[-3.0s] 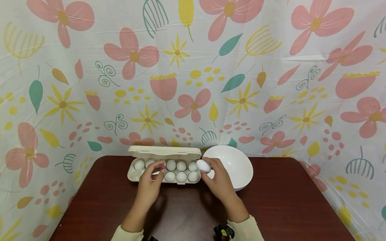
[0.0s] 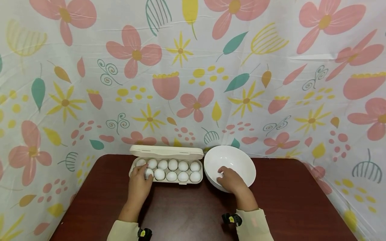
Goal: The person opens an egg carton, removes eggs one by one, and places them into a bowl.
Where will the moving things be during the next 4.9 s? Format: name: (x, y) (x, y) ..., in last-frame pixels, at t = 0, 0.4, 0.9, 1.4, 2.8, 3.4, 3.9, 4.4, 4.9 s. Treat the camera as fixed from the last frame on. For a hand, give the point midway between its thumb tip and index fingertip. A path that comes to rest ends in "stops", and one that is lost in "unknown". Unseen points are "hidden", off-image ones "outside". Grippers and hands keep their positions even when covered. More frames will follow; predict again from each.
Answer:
white egg: (148, 173) (149, 174) (149, 174) (149, 174) (151, 169) (158, 169) (165, 170) (170, 172) (176, 175)
left hand: (155, 170) (156, 170) (156, 170) (156, 171) (160, 167) (167, 167) (174, 168) (178, 170) (184, 174)
right hand: (224, 176) (228, 175) (227, 173) (227, 170) (222, 159) (213, 160) (206, 163) (197, 169) (188, 177)

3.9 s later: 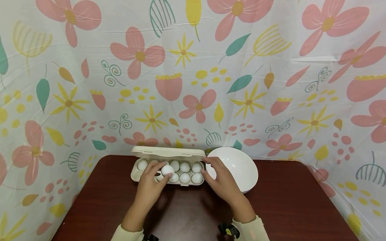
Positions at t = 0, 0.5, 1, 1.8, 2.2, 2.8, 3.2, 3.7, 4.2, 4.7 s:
white egg: (167, 171) (172, 173) (178, 176) (181, 179) (182, 179) (192, 174) (198, 171) (209, 167) (215, 169) (217, 175)
left hand: (176, 169) (180, 171) (186, 175) (189, 178) (189, 178) (185, 175) (181, 173) (176, 173) (170, 173) (168, 173)
right hand: (208, 165) (200, 171) (190, 178) (189, 180) (188, 180) (197, 176) (204, 172) (215, 168) (222, 170) (224, 176)

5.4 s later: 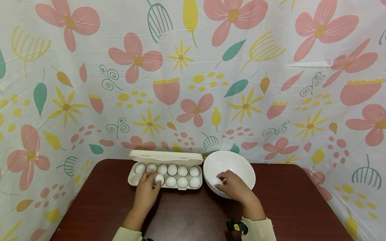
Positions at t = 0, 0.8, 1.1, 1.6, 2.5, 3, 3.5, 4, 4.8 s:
white egg: (159, 179) (159, 179) (159, 179) (158, 179) (159, 179) (158, 177) (160, 174) (164, 175) (173, 178)
left hand: (165, 176) (165, 177) (165, 177) (165, 177) (166, 177) (164, 175) (166, 173) (171, 174) (181, 178)
right hand: (222, 182) (223, 184) (223, 183) (224, 182) (225, 182) (226, 180) (221, 170) (214, 171) (203, 177)

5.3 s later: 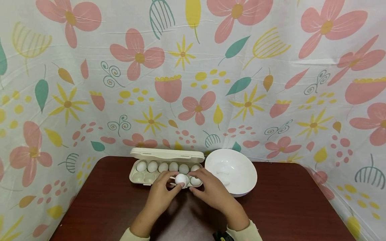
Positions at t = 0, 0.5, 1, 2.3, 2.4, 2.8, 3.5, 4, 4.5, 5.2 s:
white egg: (182, 180) (183, 181) (185, 182) (196, 176) (198, 175) (204, 173) (214, 172) (217, 175) (217, 177) (216, 178)
left hand: (188, 179) (192, 181) (193, 182) (184, 178) (183, 177) stops
right hand: (195, 181) (191, 184) (191, 184) (202, 177) (203, 176) (209, 174) (219, 172) (224, 175) (223, 178) (221, 179)

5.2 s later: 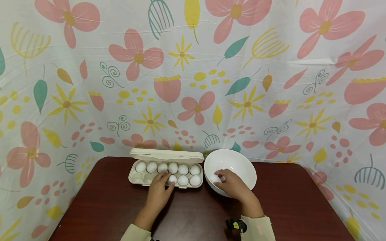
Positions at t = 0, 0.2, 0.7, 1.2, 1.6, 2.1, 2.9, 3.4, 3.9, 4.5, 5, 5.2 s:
white egg: (172, 179) (172, 179) (172, 180) (172, 179) (172, 179) (172, 178) (171, 176) (173, 175) (175, 174) (178, 176) (182, 178) (183, 179)
left hand: (179, 178) (179, 178) (180, 178) (179, 178) (179, 178) (179, 177) (178, 174) (179, 172) (181, 172) (184, 173) (188, 175) (189, 176)
right hand: (221, 179) (221, 180) (221, 181) (222, 179) (223, 179) (224, 178) (223, 177) (223, 171) (215, 171) (202, 178) (196, 181) (194, 182)

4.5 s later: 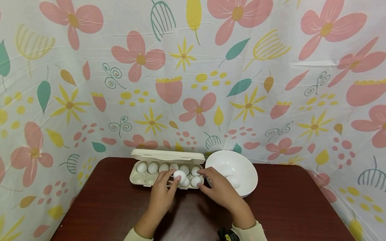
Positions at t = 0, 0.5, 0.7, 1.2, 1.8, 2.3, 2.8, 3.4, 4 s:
white egg: (179, 177) (183, 179) (184, 180) (187, 181) (188, 180) (192, 179) (203, 175) (214, 173) (220, 178)
left hand: (186, 174) (189, 176) (191, 176) (193, 178) stops
right hand: (204, 179) (197, 182) (195, 183) (194, 182) (194, 181) (199, 180) (209, 176) (220, 174) (226, 179)

